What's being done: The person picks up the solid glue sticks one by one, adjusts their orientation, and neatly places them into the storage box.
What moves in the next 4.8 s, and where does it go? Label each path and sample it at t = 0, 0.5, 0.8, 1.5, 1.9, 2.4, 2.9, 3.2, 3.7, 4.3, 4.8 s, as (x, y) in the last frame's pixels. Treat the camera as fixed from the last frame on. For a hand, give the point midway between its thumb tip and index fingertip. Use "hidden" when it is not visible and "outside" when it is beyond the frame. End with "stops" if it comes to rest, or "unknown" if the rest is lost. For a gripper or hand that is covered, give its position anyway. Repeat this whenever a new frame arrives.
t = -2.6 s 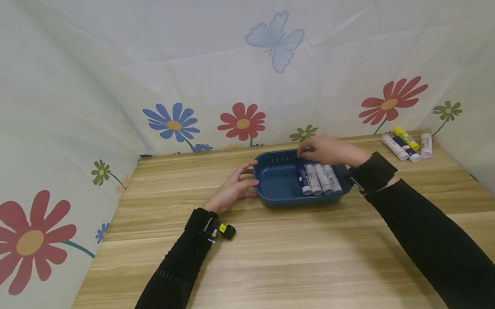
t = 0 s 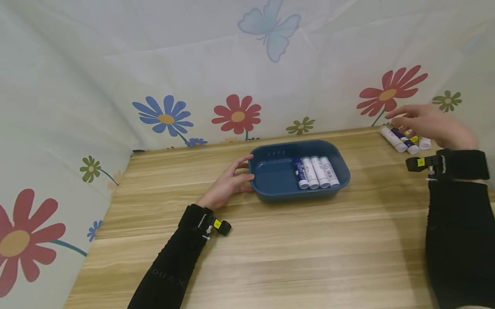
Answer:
white glue stick: (393, 139) (393, 139) (393, 139) (393, 139) (394, 140) (391, 140) (389, 139) (384, 139) (384, 143) stops
right hand: (389, 118) (394, 119) (393, 123) (388, 130) (386, 131) (384, 133) (381, 138) (380, 142) (382, 145) (377, 145) (377, 145)

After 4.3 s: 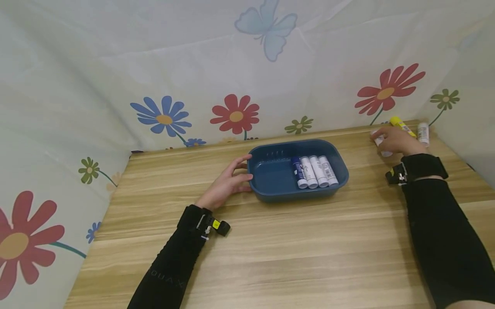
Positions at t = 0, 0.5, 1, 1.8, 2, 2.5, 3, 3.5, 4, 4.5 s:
white glue stick: (381, 143) (382, 143) (380, 143) (380, 143) (379, 143) (379, 141) (377, 138) (375, 135) (373, 133) (370, 132)
right hand: (376, 144) (375, 144) (374, 143) (373, 142) (373, 142) (372, 141) (369, 136) (365, 134) (363, 132) (360, 132)

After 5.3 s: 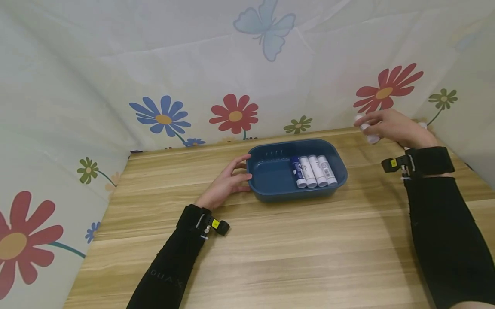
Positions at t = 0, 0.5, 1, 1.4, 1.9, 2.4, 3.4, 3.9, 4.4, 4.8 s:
white glue stick: (367, 129) (366, 128) (365, 128) (363, 127) (359, 125) (355, 126) (351, 127) (347, 127) (344, 127) (333, 130)
right hand: (358, 129) (357, 128) (356, 128) (353, 127) (350, 127) (346, 128) (343, 129) (340, 130) (336, 131) (327, 135)

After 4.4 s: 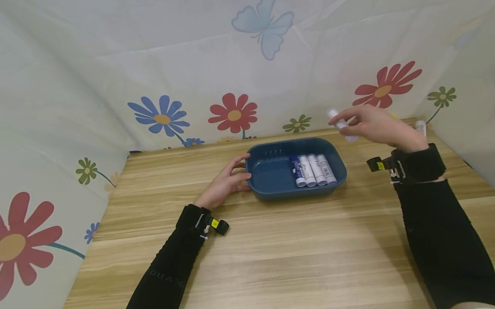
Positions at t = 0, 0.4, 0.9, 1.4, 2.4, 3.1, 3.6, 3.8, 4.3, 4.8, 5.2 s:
white glue stick: (343, 126) (332, 129) (319, 135) (311, 140) (307, 144) (301, 148) (295, 154) (295, 159) (293, 160) (292, 164) (291, 166)
right hand: (335, 130) (326, 134) (315, 140) (308, 146) (302, 149) (299, 151) (292, 155) (292, 160) (289, 160) (287, 162) (286, 165)

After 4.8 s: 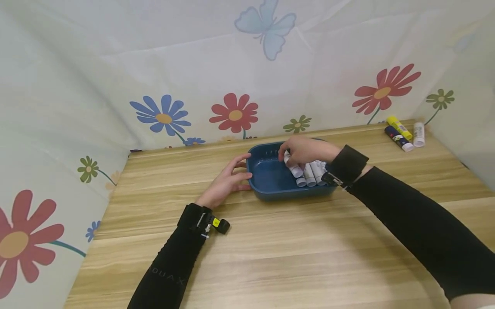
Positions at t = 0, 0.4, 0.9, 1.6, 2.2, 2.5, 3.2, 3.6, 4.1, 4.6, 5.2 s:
white glue stick: (292, 164) (291, 166) (290, 170) stops
right hand: (287, 162) (286, 165) (285, 168) (285, 173) (285, 172) (285, 170) (293, 154) (306, 137) (326, 125) (333, 121) (353, 113)

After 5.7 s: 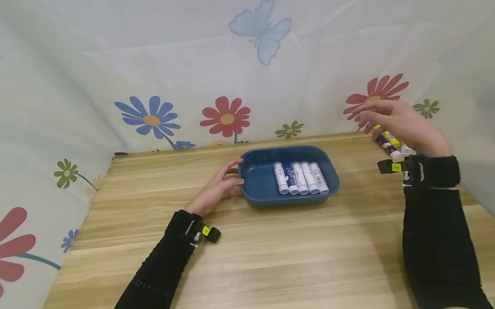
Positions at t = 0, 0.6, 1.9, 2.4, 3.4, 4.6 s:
dark navy glue stick with white end: (388, 148) (388, 148) (388, 148) (388, 148) (382, 146) (376, 143)
right hand: (358, 120) (367, 114) (383, 129) (382, 132) (375, 140) (368, 139)

